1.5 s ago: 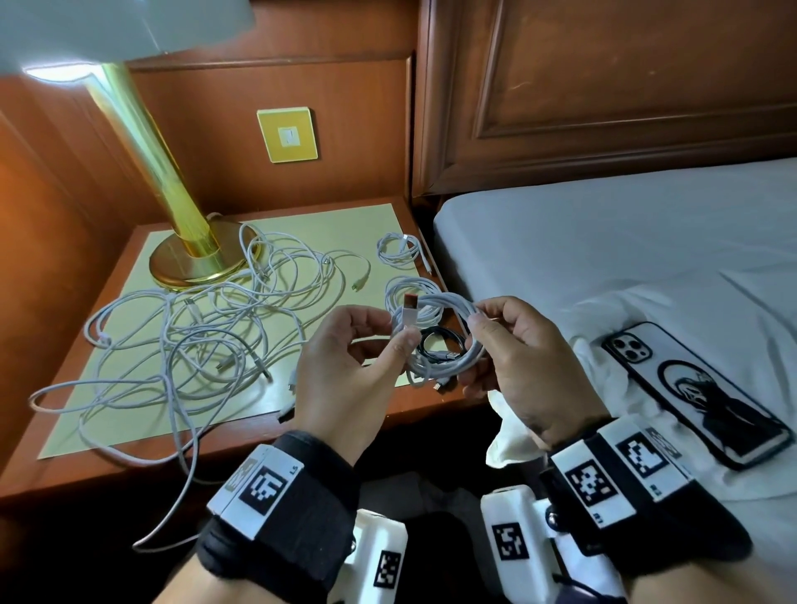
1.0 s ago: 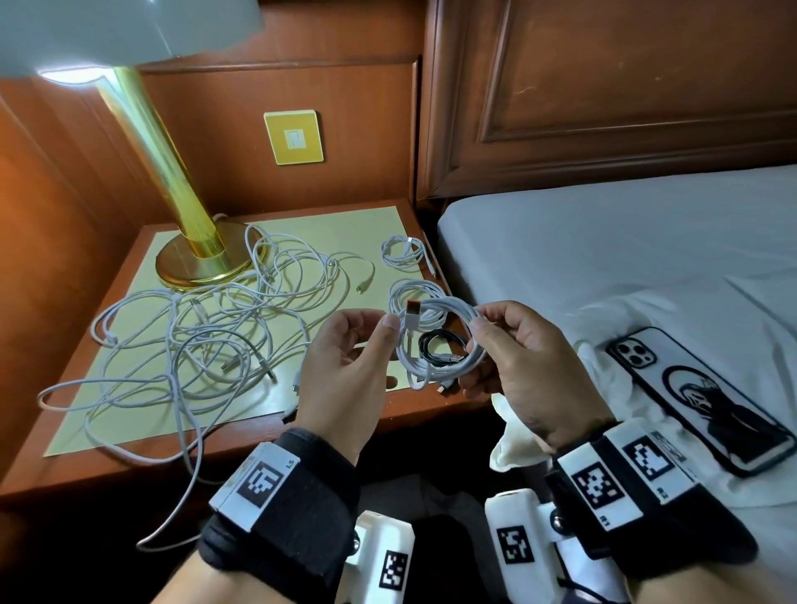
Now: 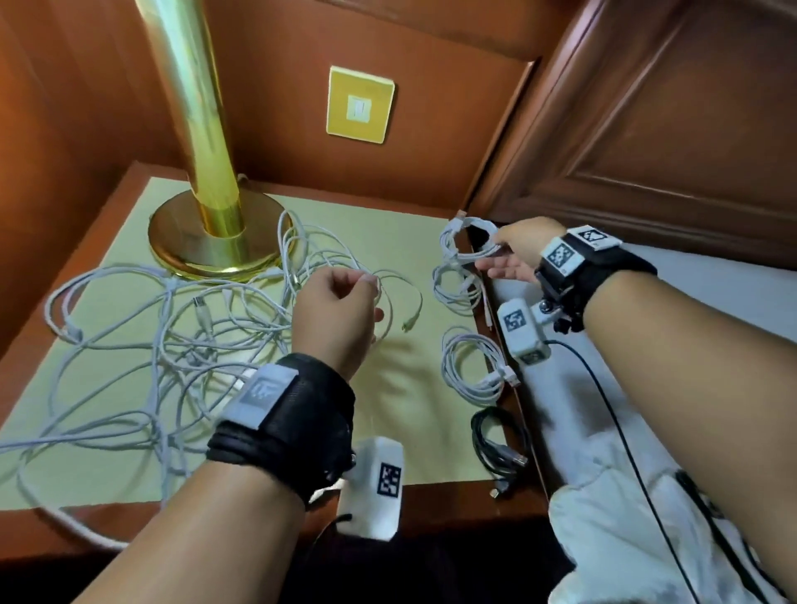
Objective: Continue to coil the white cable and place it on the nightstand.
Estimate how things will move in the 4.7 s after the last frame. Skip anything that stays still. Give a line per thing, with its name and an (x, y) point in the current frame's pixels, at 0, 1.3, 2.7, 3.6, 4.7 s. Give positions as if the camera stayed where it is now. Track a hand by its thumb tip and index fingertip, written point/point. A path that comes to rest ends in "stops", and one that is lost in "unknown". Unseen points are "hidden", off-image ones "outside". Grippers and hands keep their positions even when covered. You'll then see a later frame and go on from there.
coiled white USB cable: (471, 239) (447, 240) stops
white charging cable: (168, 430) (168, 430) (168, 430) (197, 475) (186, 341)
left hand: (365, 281)/(369, 282) (389, 268)/(390, 272) outside (111, 573)/(105, 564) (93, 510)/(8, 434)
right hand: (494, 242)/(488, 242) (468, 230)/(472, 248) outside (162, 558)/(196, 575) (278, 410)/(290, 411)

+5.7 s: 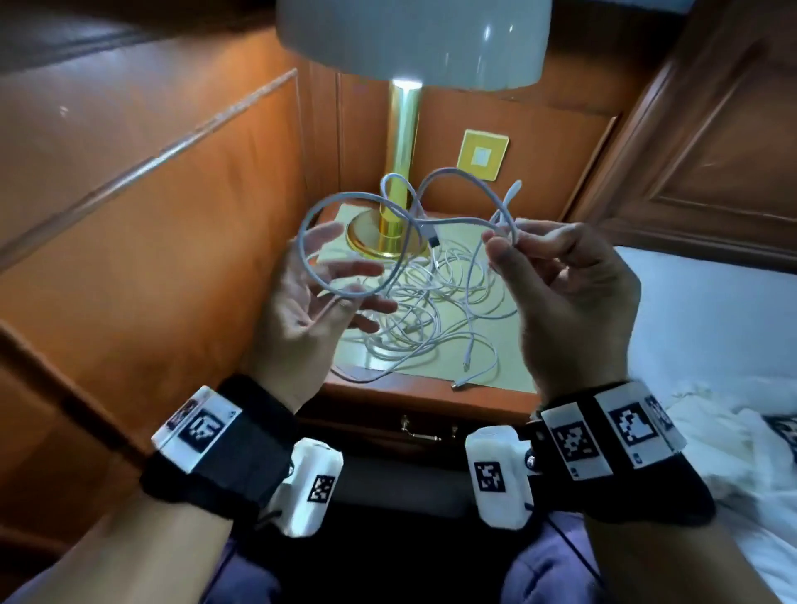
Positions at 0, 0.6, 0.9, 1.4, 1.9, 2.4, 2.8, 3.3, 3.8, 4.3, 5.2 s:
white charging cable: (411, 227) hidden outside (516, 544) outside (510, 540) (574, 577) (556, 483) (550, 580) outside outside
left hand: (357, 282)/(339, 231) (458, 550)/(483, 477) outside (405, 518)/(397, 539) (432, 534)/(458, 521) (368, 473)/(350, 475) (495, 523)/(462, 581) (409, 464)/(378, 472) (490, 579)/(522, 565) (474, 573)/(526, 514) (481, 592)/(484, 602)

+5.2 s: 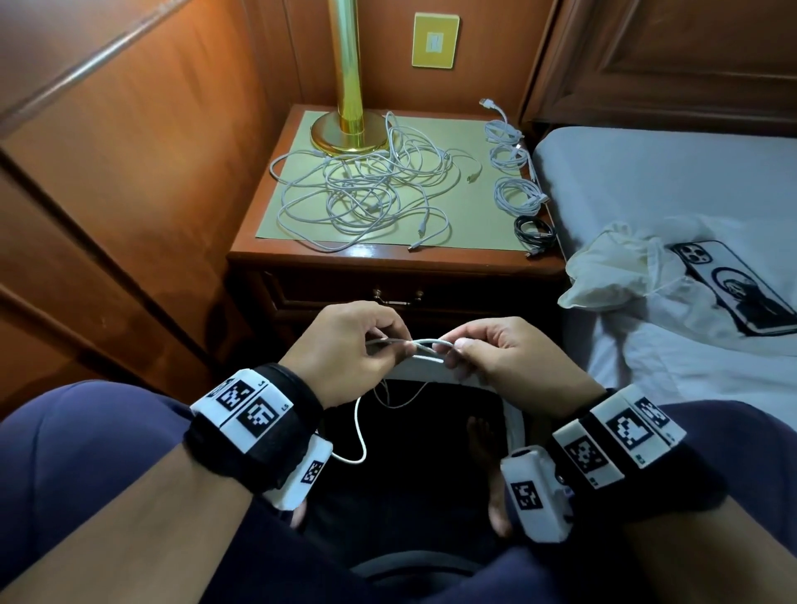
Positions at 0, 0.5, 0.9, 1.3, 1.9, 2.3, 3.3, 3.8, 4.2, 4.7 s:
white charging cable: (426, 347) (422, 370) (419, 356) (412, 354) (410, 356) (417, 357) (475, 295) (437, 340) (431, 347) (437, 343)
left hand: (410, 347)/(409, 348) (429, 334)/(432, 330) (417, 318)/(426, 316) (405, 311)/(415, 309) (406, 324)/(412, 319) (416, 322)/(421, 320) (408, 313)/(406, 318) (406, 300)/(405, 305) stops
right hand: (456, 342)/(434, 354) (427, 367)/(431, 362) (428, 354)/(433, 345) (438, 371)/(429, 357) (437, 358)/(433, 354) (444, 342)/(430, 354) (497, 290)/(483, 296) (457, 336)/(447, 350) (456, 336)/(446, 349) (460, 302)/(455, 333)

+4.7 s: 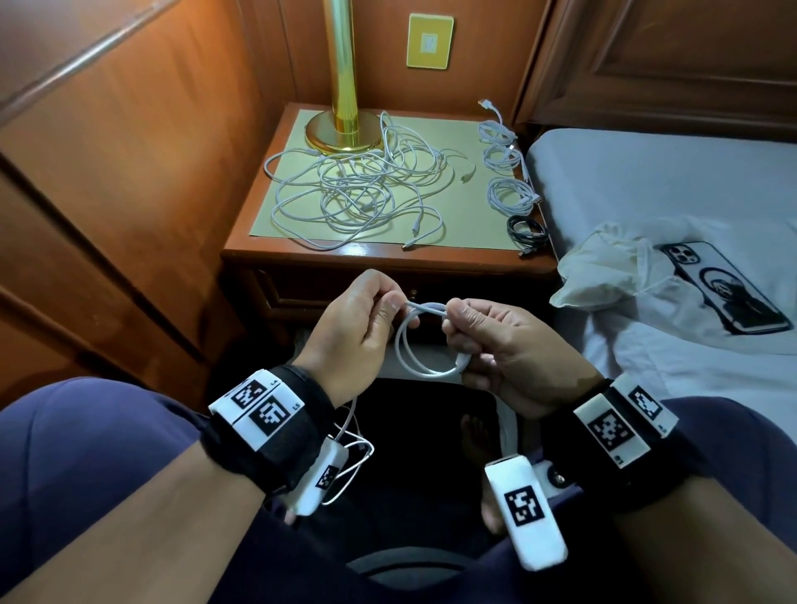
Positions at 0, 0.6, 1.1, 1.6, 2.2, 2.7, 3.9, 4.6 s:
white charging cable: (430, 340) (588, 258) (520, 263) (470, 297) (448, 320) (532, 268) (420, 350) (422, 350)
left hand: (395, 293)/(403, 306) (321, 240)/(315, 267) (402, 343)/(410, 353) (397, 302)/(386, 332) (424, 345)/(419, 295) (374, 307)/(384, 308) (417, 303)/(405, 339) (417, 285)/(400, 336)
right hand: (452, 300)/(448, 330) (637, 226)/(626, 252) (556, 240)/(540, 274) (483, 288)/(491, 302) (472, 283)/(471, 313) (572, 242)/(556, 268) (425, 325)/(420, 343) (437, 306)/(452, 352)

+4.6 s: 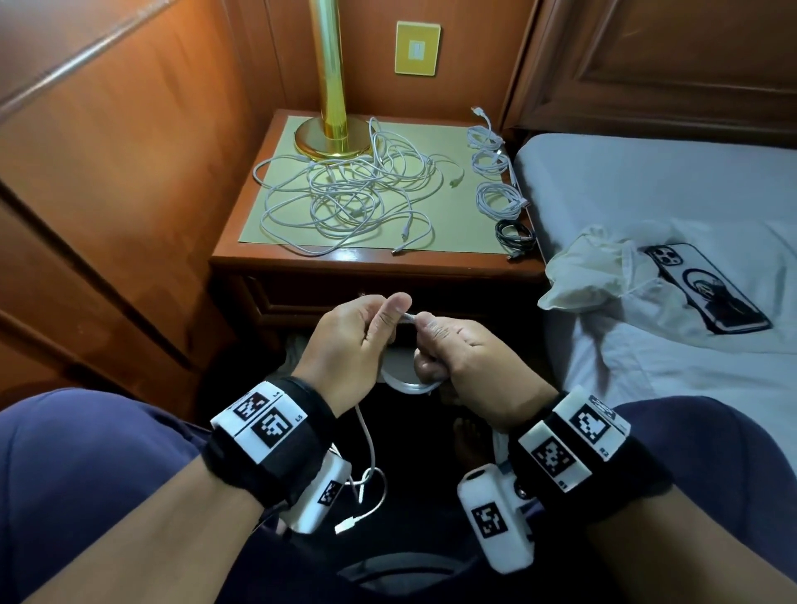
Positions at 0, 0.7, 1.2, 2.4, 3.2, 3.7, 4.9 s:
white charging cable: (410, 355) (545, 268) (524, 270) (455, 338) (515, 302) (481, 320) (439, 363)
left hand: (404, 291)/(388, 342) (324, 280)/(329, 280) (404, 343)/(422, 344) (381, 306)/(378, 306) (381, 345)/(359, 288) (409, 337)/(412, 307) (408, 321)/(411, 321)
right hand: (424, 311)/(439, 356) (588, 243)/(586, 282) (561, 250)/(538, 296) (475, 280)/(490, 324) (548, 264)/(555, 311) (515, 276)/(519, 318) (438, 316)/(453, 364)

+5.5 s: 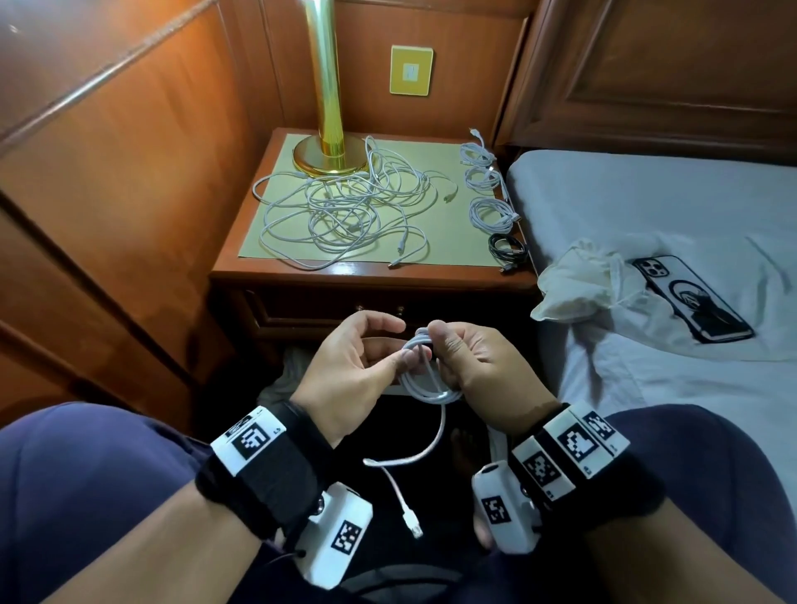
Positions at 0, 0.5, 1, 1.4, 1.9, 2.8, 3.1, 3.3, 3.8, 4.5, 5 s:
white charging cable: (430, 367) (419, 344) (423, 341) (455, 321) (471, 299) (503, 291) (446, 353) (431, 367) (427, 375) (430, 366) (422, 363)
left hand: (417, 353)/(405, 331) (418, 350)/(416, 337) (404, 341)/(401, 339) (409, 337)/(384, 369) (397, 328)/(357, 350) (432, 404)/(420, 413) (427, 356)/(423, 366) (401, 322)/(400, 336) (401, 323)/(390, 336) (372, 315)/(385, 311) (385, 328)/(402, 327)
right hand: (432, 320)/(425, 366) (429, 314)/(426, 354) (431, 314)/(432, 338) (468, 293)/(464, 306) (478, 279)/(479, 286) (521, 275)/(507, 311) (450, 332)/(459, 366) (433, 333)/(440, 368) (440, 333)/(441, 363) (433, 316)/(455, 355) (426, 321)/(427, 369)

